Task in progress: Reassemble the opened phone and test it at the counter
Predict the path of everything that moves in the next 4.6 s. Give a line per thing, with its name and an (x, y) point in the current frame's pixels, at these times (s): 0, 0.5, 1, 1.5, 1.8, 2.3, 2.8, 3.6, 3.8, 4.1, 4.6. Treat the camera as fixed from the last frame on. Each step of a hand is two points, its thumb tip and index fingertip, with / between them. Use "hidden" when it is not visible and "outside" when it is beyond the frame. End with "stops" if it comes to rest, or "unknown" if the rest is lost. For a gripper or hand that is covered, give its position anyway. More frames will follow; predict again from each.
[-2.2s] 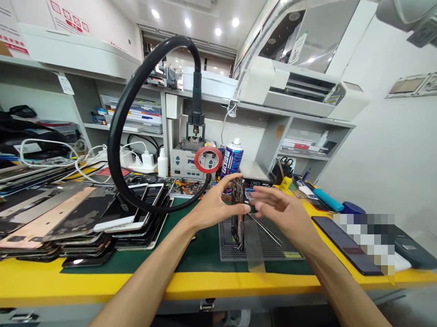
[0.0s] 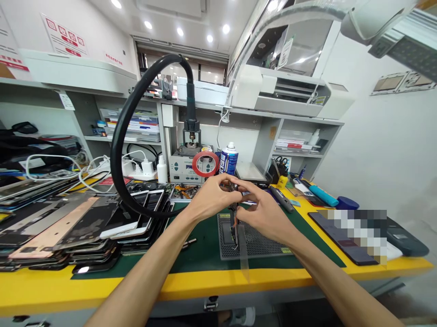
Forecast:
black smartphone: (234, 216) (236, 218) (237, 214) (240, 214) (241, 217) (236, 217) (229, 219) (233, 221) (235, 221) (238, 226) (230, 230)
clear plastic pry sheet: (243, 254) (246, 253) (255, 236) (258, 234) (270, 235) (268, 235) (232, 252) (223, 243) (224, 242) (227, 249) (230, 252)
left hand: (239, 196)/(242, 187) (239, 192)/(244, 188) (236, 181)/(230, 184) (241, 184)/(232, 186) (239, 185)/(230, 188) (231, 190)/(226, 189) (206, 216)/(204, 204) (212, 225)/(208, 207) (214, 227)/(210, 210) (219, 233)/(216, 213) (218, 245)/(206, 213)
right hand: (239, 210)/(228, 178) (241, 213)/(230, 179) (269, 250)/(259, 212) (262, 245)/(256, 236) (270, 233)/(265, 231) (278, 229)/(265, 229) (237, 247)/(232, 258) (229, 240)/(224, 247) (233, 238)/(226, 244) (232, 237)/(224, 247) (237, 237)/(231, 247)

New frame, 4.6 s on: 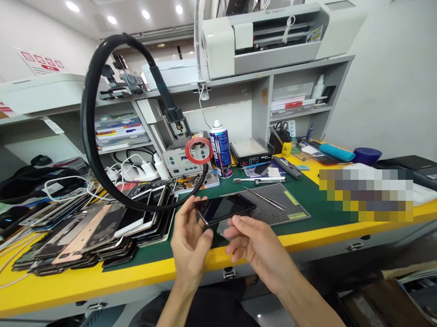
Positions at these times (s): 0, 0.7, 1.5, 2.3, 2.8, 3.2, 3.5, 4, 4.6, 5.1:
black smartphone: (223, 209) (230, 191) (230, 186) (230, 186) (227, 185) (228, 185) (227, 184) (227, 184) (228, 181) (228, 185)
clear plastic pry sheet: (227, 229) (238, 215) (240, 200) (239, 202) (237, 203) (237, 203) (236, 203) (237, 202) (238, 201) (241, 202)
left hand: (212, 225)/(195, 198) (226, 220)/(228, 204) (232, 207)/(228, 188) (230, 206)/(228, 187) (231, 203)/(228, 188) (232, 203)/(229, 186) (230, 203)/(229, 185) (231, 203)/(230, 187) (228, 204)/(225, 181) (232, 209)/(230, 183)
right hand: (231, 215)/(229, 224) (230, 200)/(236, 212) (237, 187)/(242, 199) (235, 189)/(243, 199) (235, 190)/(240, 198) (236, 191)/(240, 197) (233, 190)/(239, 197) (235, 188)/(238, 193) (232, 188)/(236, 197) (234, 201)/(234, 211)

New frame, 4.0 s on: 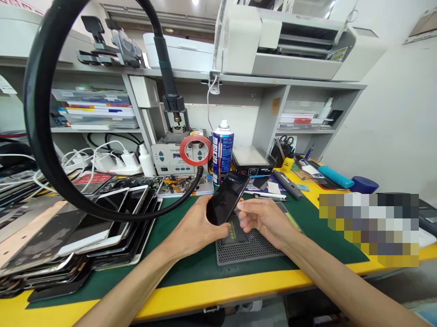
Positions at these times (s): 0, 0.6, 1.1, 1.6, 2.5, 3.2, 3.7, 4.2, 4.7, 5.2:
black smartphone: (227, 198) (228, 195) (229, 201) (239, 197) (244, 206) (245, 207) (244, 191) (230, 201) stops
clear plastic pry sheet: (237, 223) (240, 224) (244, 226) (276, 204) (285, 211) (289, 210) (258, 194) (228, 180) hidden hidden
left hand: (230, 224)/(230, 202) (227, 225)/(224, 193) (230, 233)/(232, 198) (222, 215)/(223, 183) (218, 217)/(229, 185) (214, 214)/(228, 182) (211, 189)/(205, 147) (219, 177)/(212, 163) (244, 208)/(233, 163) (243, 208)/(236, 165)
right hand: (236, 204)/(239, 212) (236, 207)/(237, 218) (236, 224)/(234, 236) (269, 204)/(259, 197) (279, 218)/(274, 219) (284, 217)/(285, 226) (264, 205)/(255, 198) (245, 225)/(238, 217) (244, 199)/(226, 179) (244, 199)/(231, 183)

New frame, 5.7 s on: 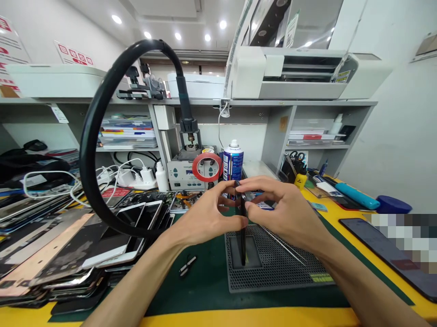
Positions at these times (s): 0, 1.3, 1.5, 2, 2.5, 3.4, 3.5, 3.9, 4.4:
left hand: (248, 222)/(244, 184) (248, 211)/(248, 175) (248, 215)/(251, 175) (249, 219)/(247, 173) (243, 218)/(249, 175) (250, 219)/(260, 182) (251, 219)/(260, 182) (253, 216)/(255, 175) (252, 215)/(255, 175)
right hand: (247, 205)/(234, 191) (247, 197)/(235, 183) (248, 197)/(237, 182) (248, 195)/(236, 181) (248, 195)/(237, 182) (248, 198)/(238, 181) (248, 199)/(238, 182) (248, 198)/(239, 179) (248, 196)/(237, 178)

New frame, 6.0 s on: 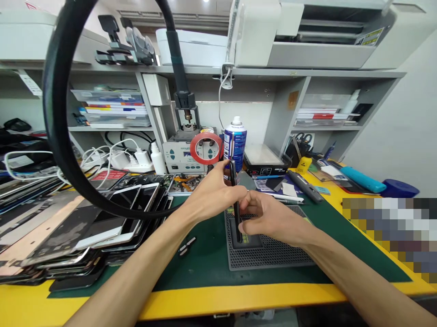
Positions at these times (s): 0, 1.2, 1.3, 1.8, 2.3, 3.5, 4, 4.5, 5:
clear plastic pry sheet: (246, 183) (251, 182) (250, 182) (250, 182) (250, 183) (252, 182) (252, 182) (251, 182) (248, 169)
left hand: (242, 193)/(242, 170) (246, 209)/(237, 168) (246, 210)/(238, 169) (245, 210)/(239, 172) (246, 209)/(240, 171) (246, 210)/(241, 173) (246, 209)/(240, 173) (245, 209)/(239, 172) (246, 212)/(240, 165)
right hand: (241, 228)/(245, 211) (244, 223)/(252, 211) (244, 221)/(251, 211) (245, 222)/(251, 211) (245, 222)/(251, 211) (247, 223)/(255, 211) stops

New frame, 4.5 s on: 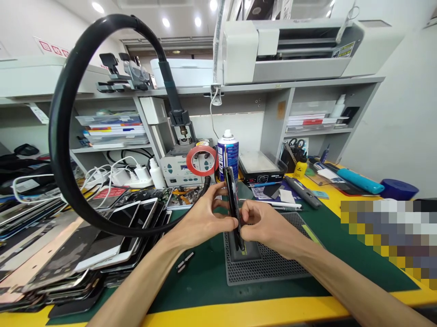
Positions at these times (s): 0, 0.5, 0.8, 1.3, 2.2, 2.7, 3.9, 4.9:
black smartphone: (234, 209) (234, 207) (227, 198) (230, 213) (232, 219) (235, 197) (228, 201) (217, 223)
clear plastic pry sheet: (244, 193) (240, 181) (226, 171) (228, 176) (234, 179) (247, 175) (250, 196) (244, 214)
left hand: (239, 221)/(233, 183) (239, 224)/(231, 177) (228, 225)/(224, 174) (214, 220)/(225, 187) (213, 213)/(233, 200) (218, 202)/(214, 187) (242, 241)/(232, 200) (221, 196)/(226, 208)
right hand: (243, 235)/(249, 221) (240, 235)/(248, 221) (241, 232)/(242, 220) (250, 231)/(252, 225) (257, 239)/(256, 237) (255, 236)/(254, 234) (237, 204)/(238, 213) (225, 218)/(229, 228)

